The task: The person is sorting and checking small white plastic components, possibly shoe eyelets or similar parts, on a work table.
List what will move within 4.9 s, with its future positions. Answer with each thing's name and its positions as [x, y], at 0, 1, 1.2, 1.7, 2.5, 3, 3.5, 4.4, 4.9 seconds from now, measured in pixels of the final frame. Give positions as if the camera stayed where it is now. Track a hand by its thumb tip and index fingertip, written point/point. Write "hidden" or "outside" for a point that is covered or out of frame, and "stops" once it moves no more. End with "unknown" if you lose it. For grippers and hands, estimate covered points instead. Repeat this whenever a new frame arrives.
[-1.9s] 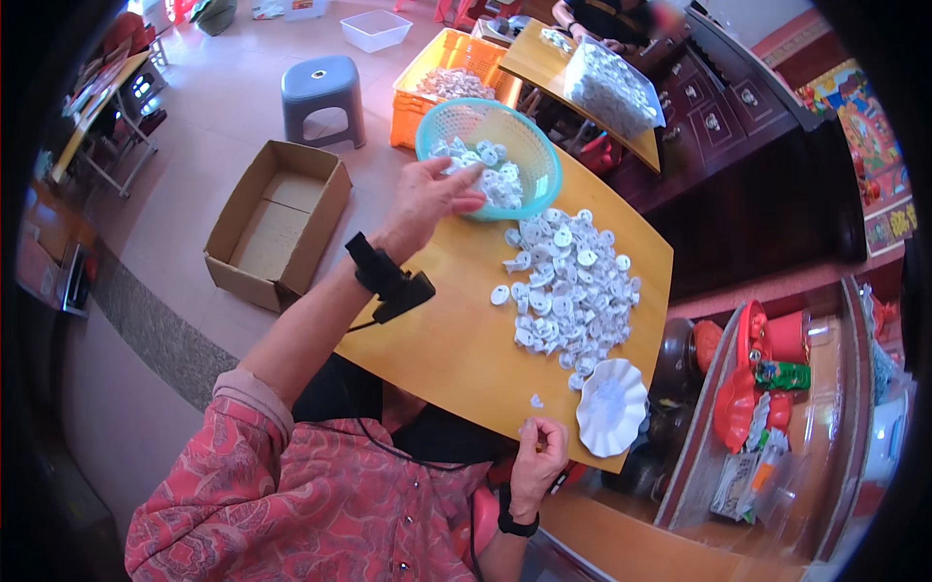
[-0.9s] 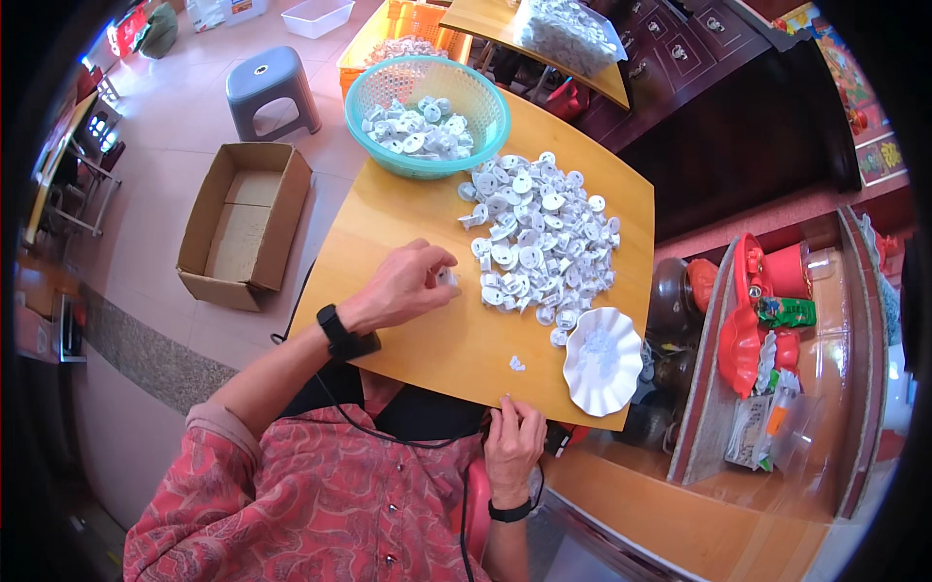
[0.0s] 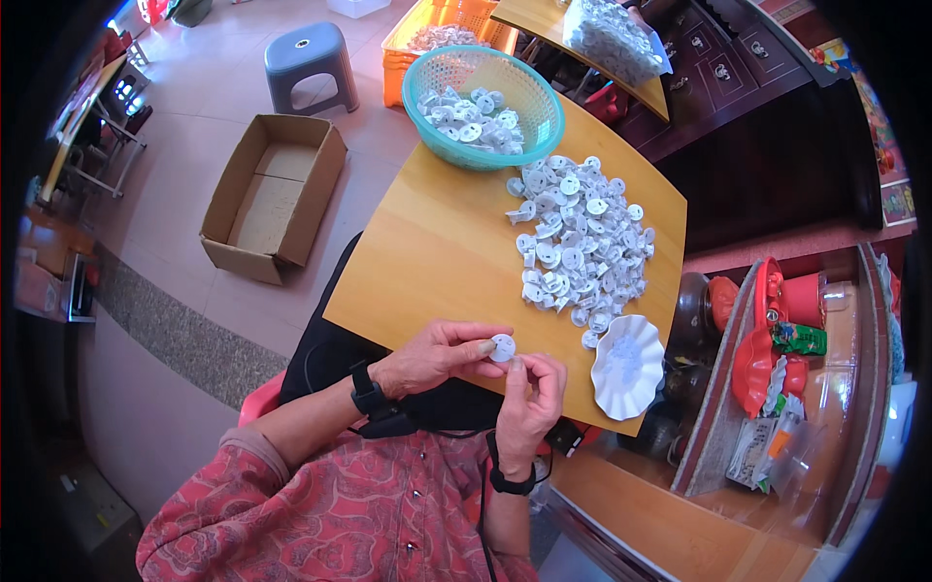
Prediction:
round white plastic part: hidden hidden hidden hidden hidden hidden hidden [524, 312] [507, 335]
left hand: [487, 344]/[508, 331] [486, 362]/[505, 344] [488, 362]/[506, 345] [486, 362]/[503, 345] [489, 354]/[503, 341] [485, 122]/[484, 118] [530, 292]/[525, 276] [518, 322]/[519, 304] [503, 337]/[511, 331]
right hand: [518, 362]/[522, 363] [505, 367]/[513, 370] [504, 369]/[511, 371] [502, 368]/[508, 372] [502, 362]/[504, 368] [505, 377]/[512, 382] [533, 383]/[538, 384] [545, 406]/[554, 379] [534, 407]/[539, 402]

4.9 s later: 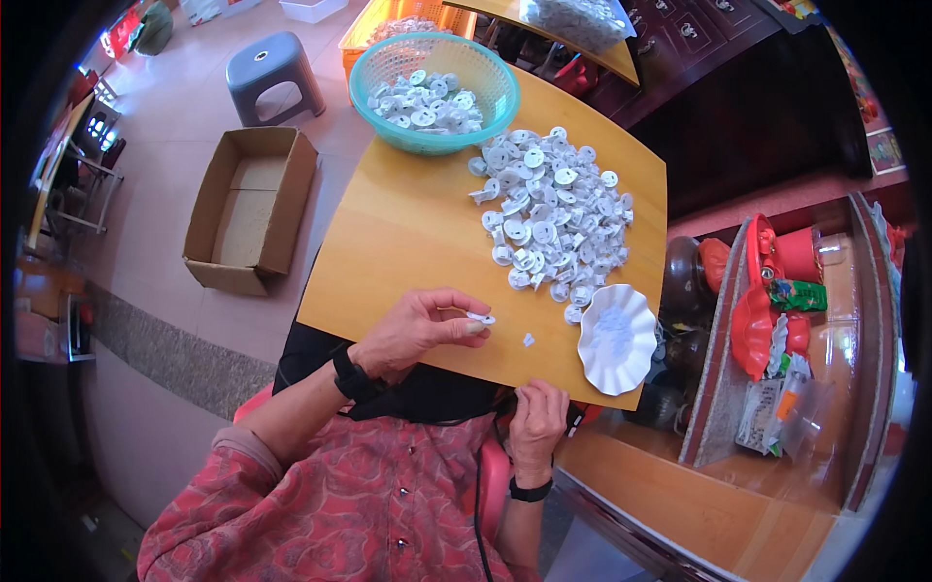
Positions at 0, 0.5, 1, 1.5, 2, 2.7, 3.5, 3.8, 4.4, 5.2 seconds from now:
round white plastic part: [481, 319] [477, 337] [475, 340] [471, 348] [467, 349] [468, 347] [468, 343] [468, 341] [464, 331] hidden
left hand: [476, 321]/[486, 314] [470, 349]/[485, 320] [466, 352]/[485, 324] [466, 365]/[485, 337] [465, 367]/[484, 340] [465, 365]/[482, 337] [464, 363]/[482, 337] [462, 355]/[481, 332] [461, 344]/[479, 321] [453, 251]/[454, 239]
right hand: [523, 390]/[528, 385] [508, 360]/[508, 355] [489, 350]/[505, 335] [485, 353]/[499, 342] [481, 351]/[494, 348] [482, 349]/[495, 346] [480, 349]/[493, 351] [483, 348]/[496, 346] [483, 342]/[496, 343] [595, 366]/[603, 347]

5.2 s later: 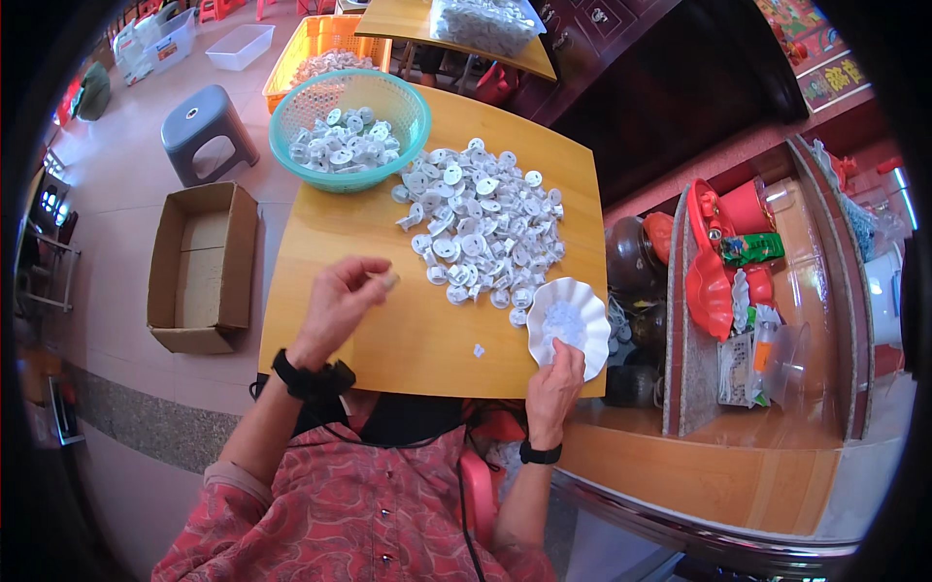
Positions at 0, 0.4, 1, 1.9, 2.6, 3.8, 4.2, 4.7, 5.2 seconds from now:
round white plastic part: [518, 316] [518, 316] [518, 316] [518, 316] [518, 316] [518, 316] [518, 316] [517, 320] [415, 371]
left hand: [388, 280]/[388, 268] [432, 337]/[428, 324] [429, 339]/[426, 324] [426, 338]/[427, 326] [426, 337]/[427, 325] [424, 338]/[425, 326] [425, 337]/[426, 325] [428, 342]/[429, 327] [427, 378]/[436, 364]
right hand: [552, 361]/[556, 342] [544, 355]/[546, 331] [551, 364]/[547, 343] [545, 348]/[542, 319] [541, 353]/[532, 337] [547, 360]/[550, 348] [522, 353]/[520, 333] [520, 333]/[525, 318] [469, 385]/[474, 371]

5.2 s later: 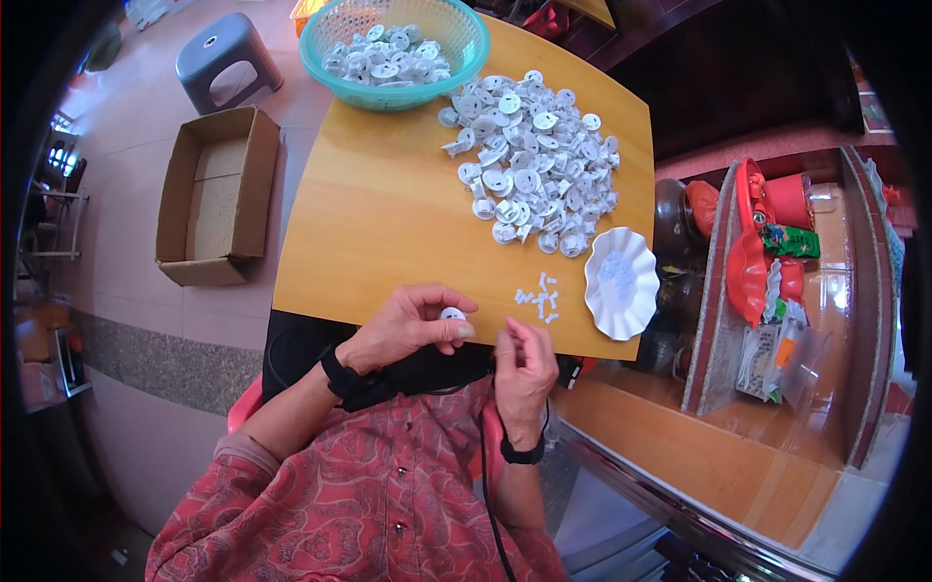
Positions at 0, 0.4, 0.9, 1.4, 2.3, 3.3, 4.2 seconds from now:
round white plastic part: [453, 316] [444, 302] [453, 295] [457, 292] [465, 299] [463, 315] [461, 304]
tiny white plastic pin: hidden hidden [518, 312] [507, 309] [483, 303] hidden hidden
left hand: [464, 325]/[474, 309] [460, 304]/[464, 304] [442, 290]/[463, 275] [438, 288]/[463, 272] [453, 315]/[469, 280] [455, 333]/[475, 305] unknown
right hand: [506, 334]/[512, 320] [533, 323]/[535, 310] [528, 337]/[527, 314] [509, 350]/[514, 330] [479, 311]/[493, 295] [479, 316]/[496, 301] [476, 305]/[493, 295]

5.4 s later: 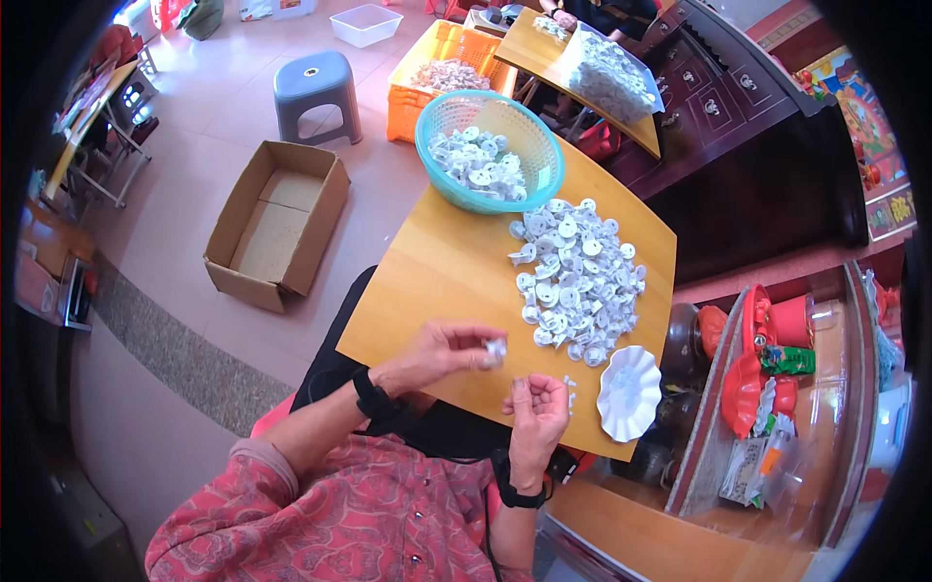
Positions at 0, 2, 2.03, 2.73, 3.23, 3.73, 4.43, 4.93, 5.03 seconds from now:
round white plastic part: hidden [516, 254] [516, 254] [501, 290] [489, 321] [490, 359] stops
tiny white plastic pin: hidden [543, 389] [543, 389] [543, 389] hidden hidden [524, 381] [530, 369] [530, 369]
left hand: [490, 357]/[504, 338] [454, 154]/[453, 138] [452, 159]/[451, 144] [511, 276]/[514, 267] [495, 328]/[491, 315] [485, 353]/[495, 354] [488, 373]/[501, 354] stops
right hand: [517, 380]/[529, 379] [518, 419]/[521, 420] [518, 418]/[522, 419] [533, 417]/[536, 415] [526, 418]/[532, 399] [513, 427]/[518, 421] [524, 390]/[527, 381] [533, 404]/[537, 396] [537, 405]/[543, 395]

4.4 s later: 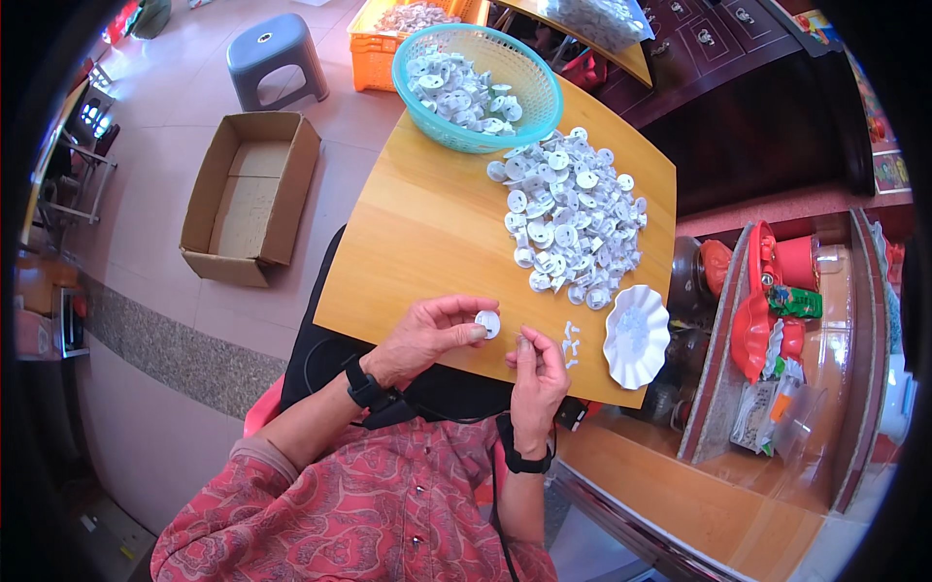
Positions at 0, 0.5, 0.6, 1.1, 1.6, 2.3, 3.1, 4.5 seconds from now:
round white plastic part: [486, 324] [482, 321] [482, 320] [482, 321] [493, 327] [496, 331] [497, 338] [494, 344]
tiny white plastic pin: hidden [526, 354] [528, 354] [525, 354] [520, 349] [512, 340] hidden hidden
left hand: [480, 329]/[493, 306] [478, 327]/[489, 303] [477, 327]/[488, 303] [478, 327]/[489, 303] [481, 330]/[498, 305] [483, 339]/[500, 314] [486, 355]/[500, 324] [490, 365]/[505, 336]
right hand: [523, 342]/[526, 332] [534, 355]/[538, 345] [538, 356]/[544, 344] [512, 372]/[531, 358] [504, 383]/[513, 377] [515, 346]/[518, 346] [507, 344]/[514, 347] [507, 352]/[509, 356]

